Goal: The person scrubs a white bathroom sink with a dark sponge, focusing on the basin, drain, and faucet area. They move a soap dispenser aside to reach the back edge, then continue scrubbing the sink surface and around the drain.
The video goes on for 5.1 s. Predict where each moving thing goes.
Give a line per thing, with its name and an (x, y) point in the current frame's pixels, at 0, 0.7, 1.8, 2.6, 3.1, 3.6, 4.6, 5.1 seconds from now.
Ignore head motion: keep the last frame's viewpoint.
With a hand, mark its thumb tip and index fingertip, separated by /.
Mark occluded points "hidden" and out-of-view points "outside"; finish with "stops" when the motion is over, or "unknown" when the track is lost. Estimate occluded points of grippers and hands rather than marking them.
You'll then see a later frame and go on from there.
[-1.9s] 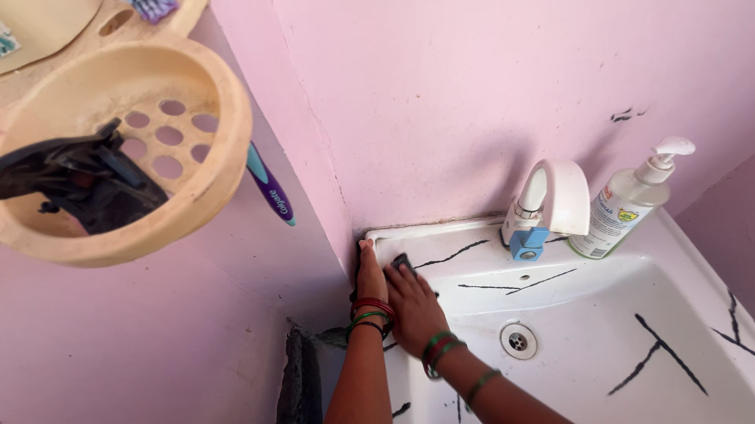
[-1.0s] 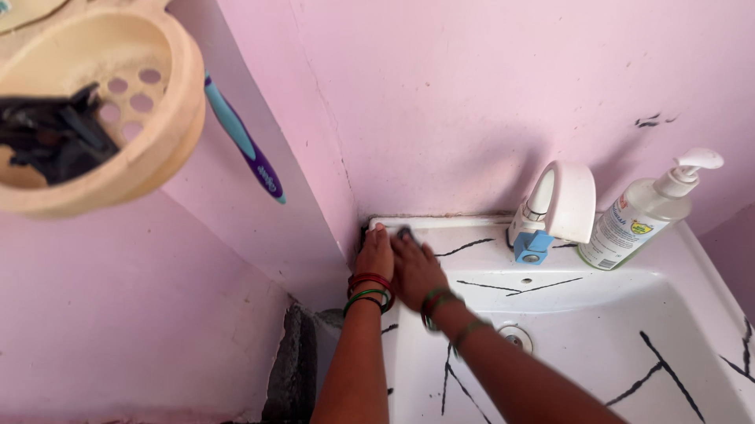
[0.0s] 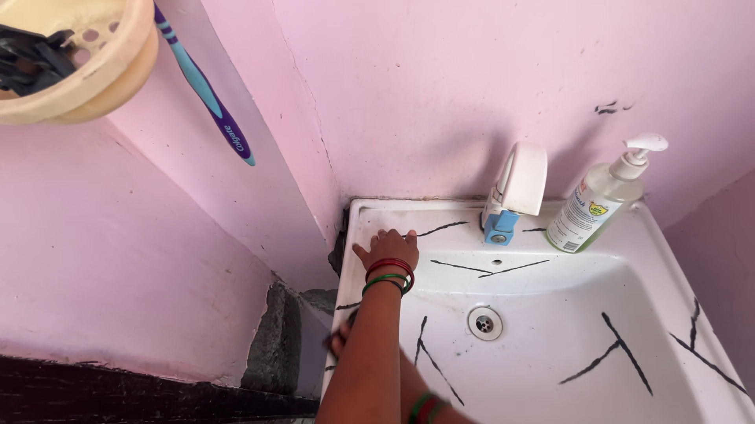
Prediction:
dark scrub sponge: (337, 339) hidden hidden (526, 376) (409, 352) (455, 319) (485, 308) (473, 290)
left hand: (410, 234)/(394, 241) (410, 236)/(390, 243) (403, 231)/(381, 236) (400, 254)/(381, 236) (392, 267)/(383, 234) (396, 267)/(384, 237) (395, 264)/(379, 236) (387, 266)/(382, 234)
right hand: (351, 363)/(339, 334) (348, 374)/(338, 340) (343, 382)/(338, 351) (517, 386)/(508, 364) (413, 388)/(416, 348) (452, 343)/(454, 308) (474, 333)/(479, 299) (464, 291)/(497, 286)

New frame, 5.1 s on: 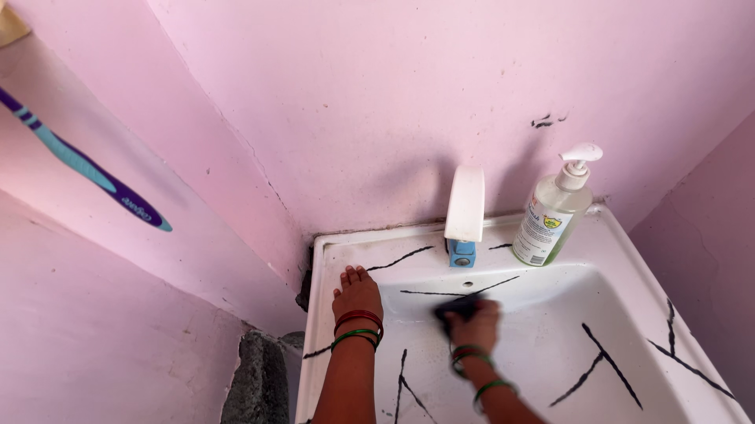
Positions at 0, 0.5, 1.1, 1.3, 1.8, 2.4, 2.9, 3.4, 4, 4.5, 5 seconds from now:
dark scrub sponge: (458, 310) (525, 280) (518, 290) (420, 306) (522, 296) (513, 308) (448, 325) (455, 346) (456, 359) (518, 365) (506, 350)
left hand: (365, 300)/(357, 267) (371, 295)/(363, 279) (371, 296)/(372, 289) (371, 296)/(372, 289) (364, 294)/(367, 289) (366, 299)/(370, 294) (423, 289)/(412, 259) stops
right hand: (449, 313)/(481, 303) (515, 286)/(541, 279) (509, 294)/(532, 294) (433, 302)/(445, 306) (510, 296)/(540, 298) (478, 310)/(519, 299) (441, 361)/(440, 336) (450, 374)/(453, 350) (472, 389)/(473, 365) (529, 385)/(521, 361) (513, 371)/(502, 343)

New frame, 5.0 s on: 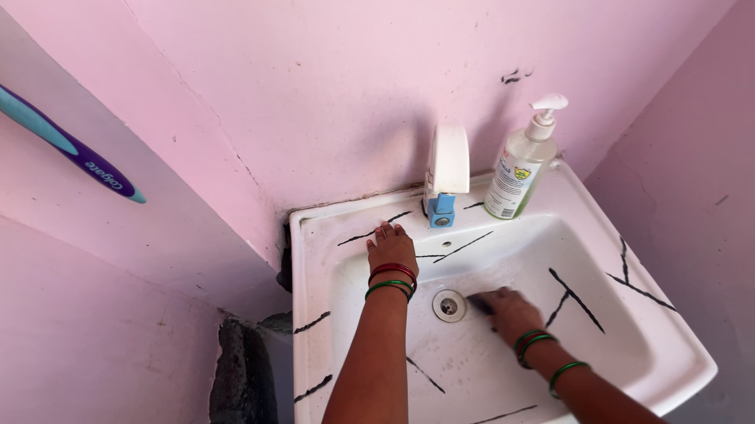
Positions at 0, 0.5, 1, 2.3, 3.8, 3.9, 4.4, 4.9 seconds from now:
dark scrub sponge: (485, 303) (455, 308) (447, 293) (440, 310) (457, 306) (450, 312) (447, 305) (437, 298)
right hand: (493, 320)/(481, 297) (470, 325)/(450, 313) (464, 303)/(446, 293) (461, 321)/(438, 306) (470, 317)/(464, 305) (460, 321)/(457, 308) (446, 312)/(454, 306) (440, 298)/(448, 296)

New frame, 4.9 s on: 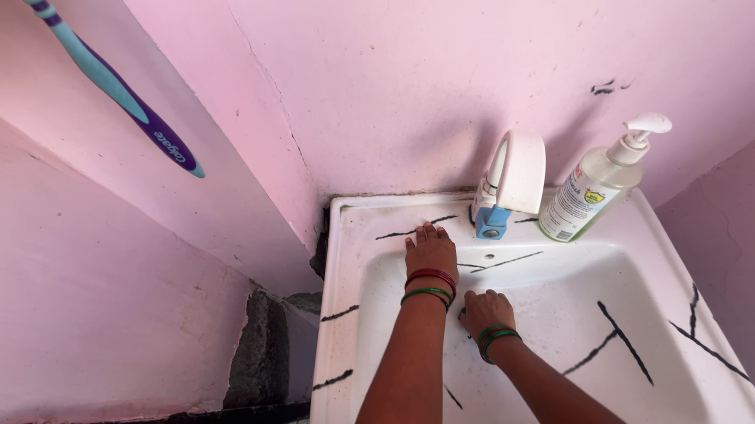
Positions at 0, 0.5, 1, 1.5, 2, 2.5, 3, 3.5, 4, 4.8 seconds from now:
dark scrub sponge: (464, 312) hidden hidden hidden hidden hidden hidden hidden hidden (462, 367)
left hand: (442, 258)/(436, 225) (443, 255)/(436, 225) (444, 258)/(436, 226) (444, 259)/(436, 226) (444, 259)/(437, 225) (445, 256)/(436, 227) (444, 261)/(436, 228) (445, 257)/(442, 228) (443, 343)/(440, 335) (430, 351)/(424, 340)
right hand: (467, 313)/(476, 312) (461, 309)/(471, 306) (462, 310)/(472, 306) (464, 312)/(473, 307) (465, 311)/(474, 305) (464, 314)/(471, 308) (468, 316)/(472, 315) (496, 317)/(498, 314) (499, 324)/(501, 317) (468, 366)/(469, 355)

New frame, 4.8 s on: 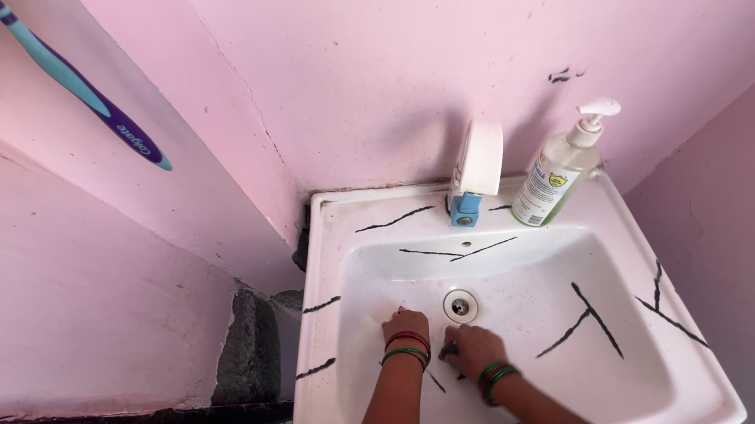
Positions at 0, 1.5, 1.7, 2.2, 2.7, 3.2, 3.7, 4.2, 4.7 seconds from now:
dark scrub sponge: (451, 350) (501, 322) (432, 375) (467, 364) (502, 346) (508, 336) (505, 342) (484, 340) (442, 354)
left hand: (419, 336)/(413, 326) (416, 335)/(415, 325) (418, 335)/(415, 324) (414, 334)/(412, 326) (416, 336)/(413, 327) (414, 336)/(413, 328) (409, 337)/(407, 319) (410, 336)/(402, 310) (418, 336)/(410, 322)
right hand: (456, 349)/(456, 338) (497, 339)/(497, 316) (435, 371)/(433, 345) (466, 365)/(468, 335) (501, 356)/(502, 339) (508, 339)/(505, 325) (505, 354)/(499, 342) (483, 346)/(479, 332) (447, 364)/(440, 346)

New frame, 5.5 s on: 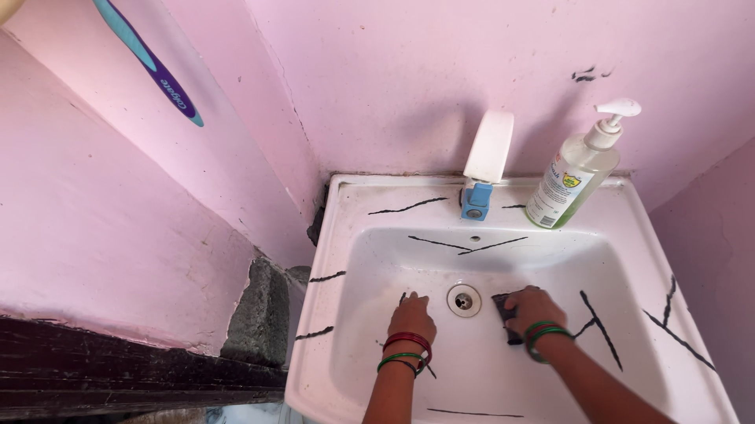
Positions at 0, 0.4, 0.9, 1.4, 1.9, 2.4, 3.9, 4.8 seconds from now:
dark scrub sponge: (508, 316) (475, 350) (450, 369) (460, 307) (442, 285) (489, 283) (508, 292) (461, 296)
left hand: (421, 318)/(425, 300) (423, 315)/(427, 297) (425, 319)/(428, 301) (413, 290)/(414, 252) (413, 255)/(415, 216) (411, 255)/(416, 215) stops
right hand: (508, 327)/(503, 312) (477, 360)/(470, 344) (457, 374)/(451, 360) (471, 333)/(457, 303) (454, 314)/(440, 282) (466, 296)/(477, 272) (497, 315)/(497, 291) (472, 306)/(461, 298)

